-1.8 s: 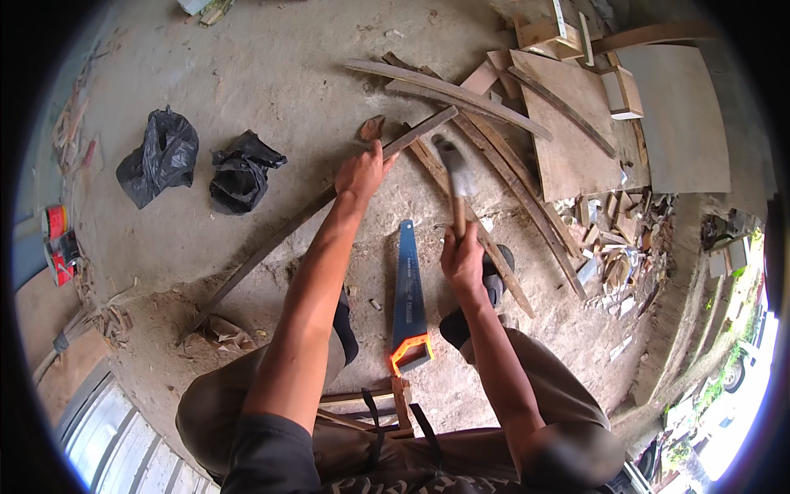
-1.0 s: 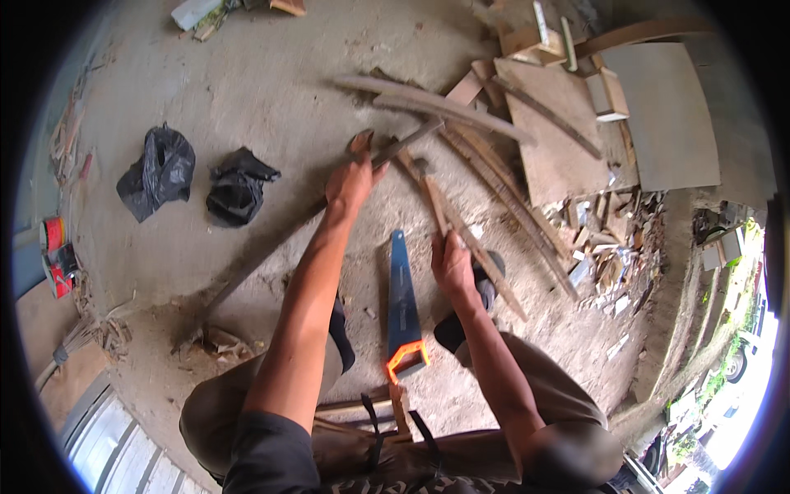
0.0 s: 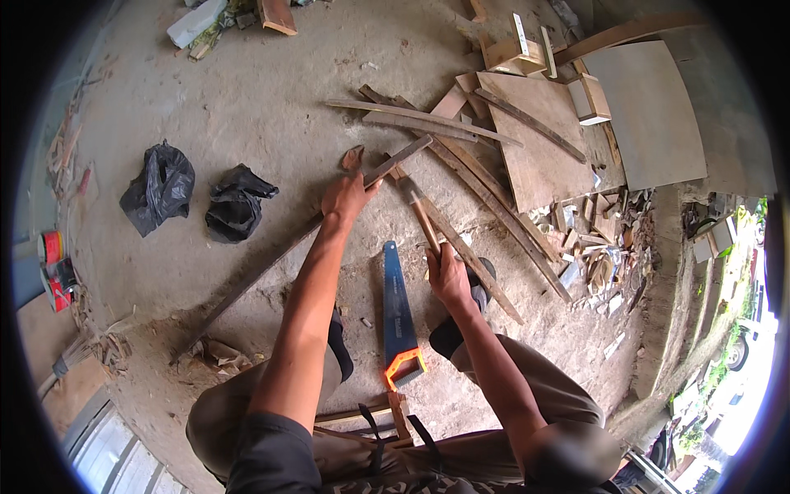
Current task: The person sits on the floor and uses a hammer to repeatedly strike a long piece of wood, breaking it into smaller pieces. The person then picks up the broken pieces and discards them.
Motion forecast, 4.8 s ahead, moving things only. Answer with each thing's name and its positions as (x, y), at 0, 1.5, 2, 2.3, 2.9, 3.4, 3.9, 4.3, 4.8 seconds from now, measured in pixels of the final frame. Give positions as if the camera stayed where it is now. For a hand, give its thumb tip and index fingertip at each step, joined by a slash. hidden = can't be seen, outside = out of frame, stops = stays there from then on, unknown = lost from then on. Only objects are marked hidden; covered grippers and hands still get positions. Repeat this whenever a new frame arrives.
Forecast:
claw hammer with wooden handle: (423, 222) (431, 219) (429, 215) (435, 234) (436, 231) (443, 226) (458, 234) (445, 223) (459, 217)
long dark wooden strip: (314, 222) (326, 237) (330, 238) (333, 247) (332, 241) stops
left hand: (379, 182)/(358, 181) (382, 187)/(359, 186) (385, 187)/(364, 190) (390, 187)/(368, 190) (391, 190)/(370, 193) (390, 188)/(372, 180) stops
right hand: (430, 255)/(441, 252) (427, 248)/(438, 247) (427, 244)/(435, 245) (436, 257)/(443, 263) (440, 259)/(444, 269) (443, 253)/(445, 263) (453, 259)/(455, 265) (446, 250)/(452, 252) (448, 243)/(452, 243)

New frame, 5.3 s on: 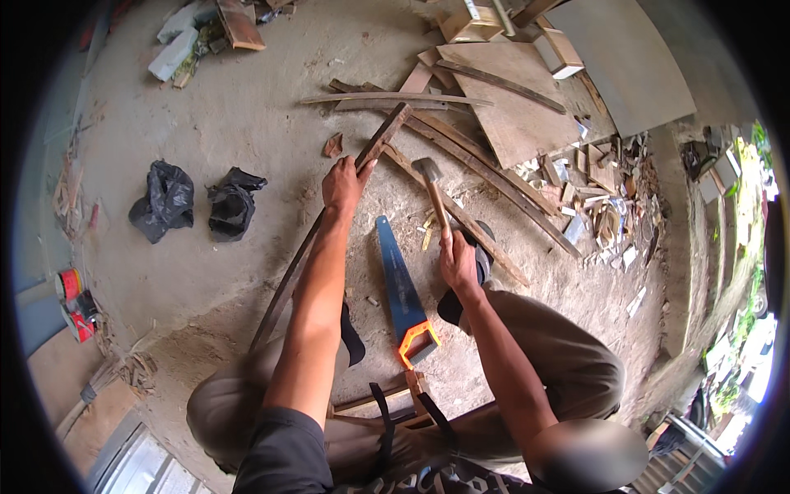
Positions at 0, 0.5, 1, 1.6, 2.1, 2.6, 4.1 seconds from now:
claw hammer with wooden handle: (438, 207) (456, 209) (456, 204) (432, 183) (455, 176) (441, 175) (453, 190)
long dark wooden strip: (321, 220) (325, 211) (349, 209) (348, 217) (348, 225) stops
left hand: (377, 164)/(354, 166) (380, 175)/(358, 161) (394, 175)/(376, 161) (396, 168)/(378, 169) stops
right hand: (446, 231)/(450, 245) (436, 235)/(439, 247) (438, 228)/(439, 238) (434, 213)/(446, 215) (440, 203)/(446, 208) (441, 201)/(451, 209) (443, 211)/(452, 220)

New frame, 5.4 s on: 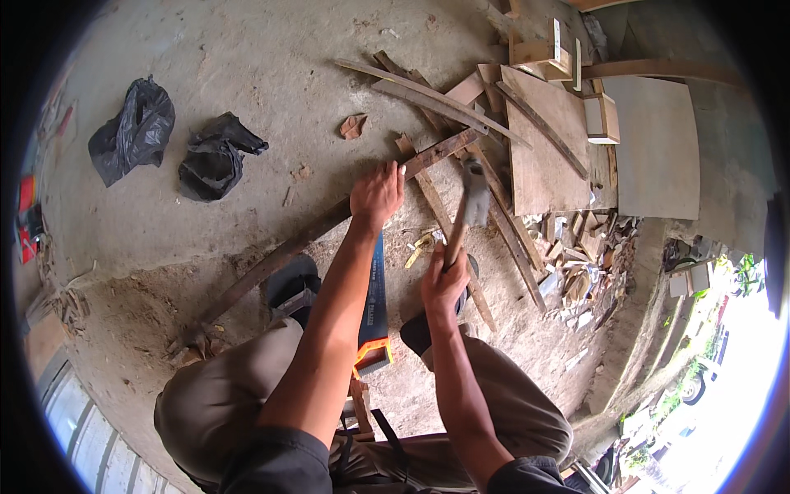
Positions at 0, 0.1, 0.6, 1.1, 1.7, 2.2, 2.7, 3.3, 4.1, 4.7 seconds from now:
claw hammer with wooden handle: (462, 222) (471, 232) (472, 224) (440, 247) (458, 223) (435, 238) (427, 216) (409, 196) (466, 214) (499, 305)
long dark wooden strip: (336, 214) (337, 213) (338, 213) (338, 215) (340, 211) (338, 212) (334, 212) (335, 210) (337, 176) (326, 273)
left hand: (402, 169)/(390, 173) (402, 169)/(391, 173) (401, 169)/(391, 171) (401, 170)/(389, 174) (401, 170)/(390, 171) (400, 169)/(388, 174) (400, 168)/(388, 172) (390, 173)/(383, 163) (390, 152)/(378, 158) (422, 277)/(390, 242)
right hand: (439, 244)/(440, 255) (442, 235)/(443, 243) (440, 241)/(438, 245) (422, 261)/(429, 263) (432, 232)/(435, 238) (409, 242)/(416, 247) (414, 242)/(421, 248) (409, 223)/(418, 228) (443, 245)/(435, 251) (434, 350)/(443, 344)

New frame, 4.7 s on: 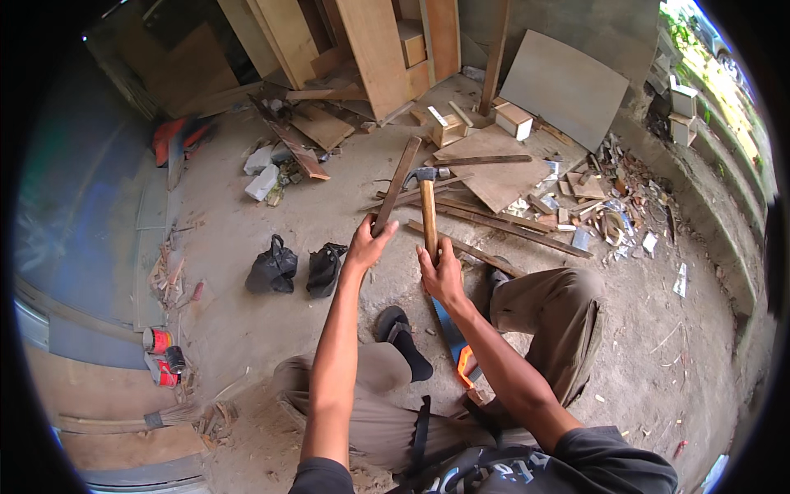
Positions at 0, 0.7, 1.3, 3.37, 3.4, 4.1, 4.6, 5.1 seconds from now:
claw hammer with wooden handle: (428, 215) (454, 216) (468, 186) (516, 205) (519, 204) (522, 153) (533, 158) (514, 148)
long dark wooden strip: (369, 241) (379, 246) (381, 233) (409, 263) (410, 264) (407, 251) (411, 257) (407, 248)
left hand: (394, 222)/(387, 226) (404, 231)/(399, 233) (404, 224)/(400, 224) (421, 276)/(410, 282) (421, 272)/(409, 279) (415, 275)/(407, 282) (412, 289)/(401, 297) (406, 276)/(399, 289)
right hand: (422, 249)/(434, 253) (452, 253)/(463, 249) (489, 232)/(493, 222) (536, 257)/(542, 250) (540, 251)/(545, 243) (540, 200)/(548, 191) (559, 207)/(564, 193) (531, 195)/(536, 188)

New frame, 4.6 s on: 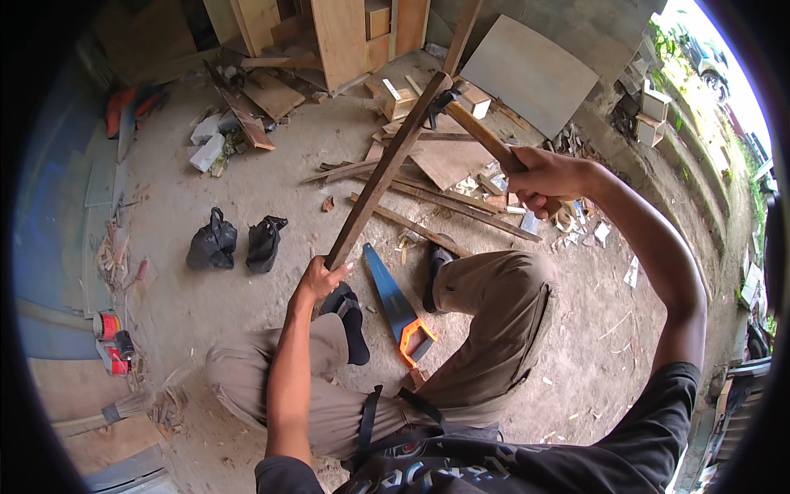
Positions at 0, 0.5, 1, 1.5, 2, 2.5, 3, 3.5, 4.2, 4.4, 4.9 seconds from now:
claw hammer with wooden handle: (484, 136) (464, 124) (443, 172) (447, 169) (431, 132) (428, 139) (447, 173) (428, 189) (424, 222) (413, 192) (396, 151)
long dark wooden strip: (349, 232) (345, 223) (341, 212) (328, 205) (327, 210) (328, 218) (351, 229) (343, 223) (312, 222) (319, 224) (325, 218)
left hand: (349, 266)/(338, 274) (343, 252)/(336, 266) (339, 243)/(331, 256) (325, 242)/(318, 262) (326, 243)/(319, 264) (327, 250)/(322, 267) (342, 262)/(334, 272) (336, 262)/(326, 272) (316, 253)/(311, 271) (322, 258)/(316, 272) (322, 260)/(317, 275)
right hand: (507, 189)/(514, 175) (478, 174)/(485, 167) (439, 185)/(445, 187) (474, 176)/(483, 178) (467, 138)/(469, 135) (466, 134)/(472, 138) (474, 188)/(473, 194) (440, 215)/(445, 225) (419, 234)/(424, 240) (422, 214)/(421, 219) (424, 156)/(432, 161)

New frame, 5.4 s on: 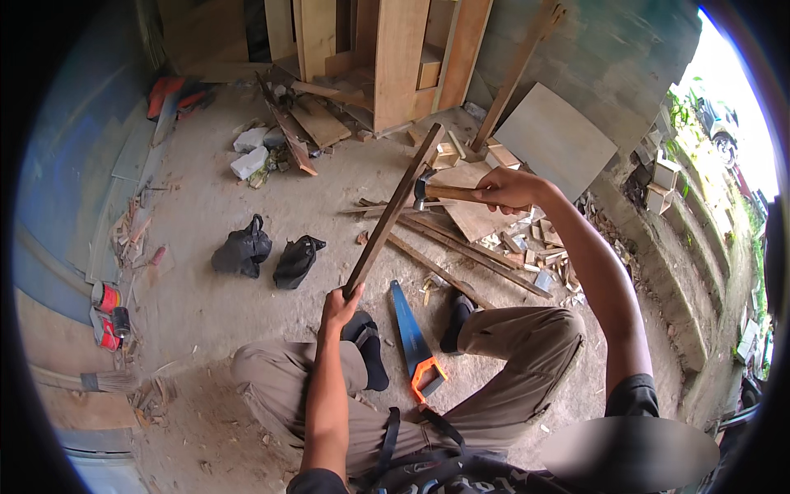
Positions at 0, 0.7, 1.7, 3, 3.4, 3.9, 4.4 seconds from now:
claw hammer with wooden handle: (454, 193) (454, 205) (457, 198) (448, 218) (463, 209) (470, 199) (448, 217)
long dark wooden strip: (369, 252) (374, 256) (373, 256) (377, 260) stops
right hand: (477, 195)/(487, 205) (467, 215)/(465, 229) (473, 199)/(478, 216) (456, 230)/(466, 244) (475, 214)/(483, 228) (482, 198)/(491, 210) (457, 225)/(464, 237)

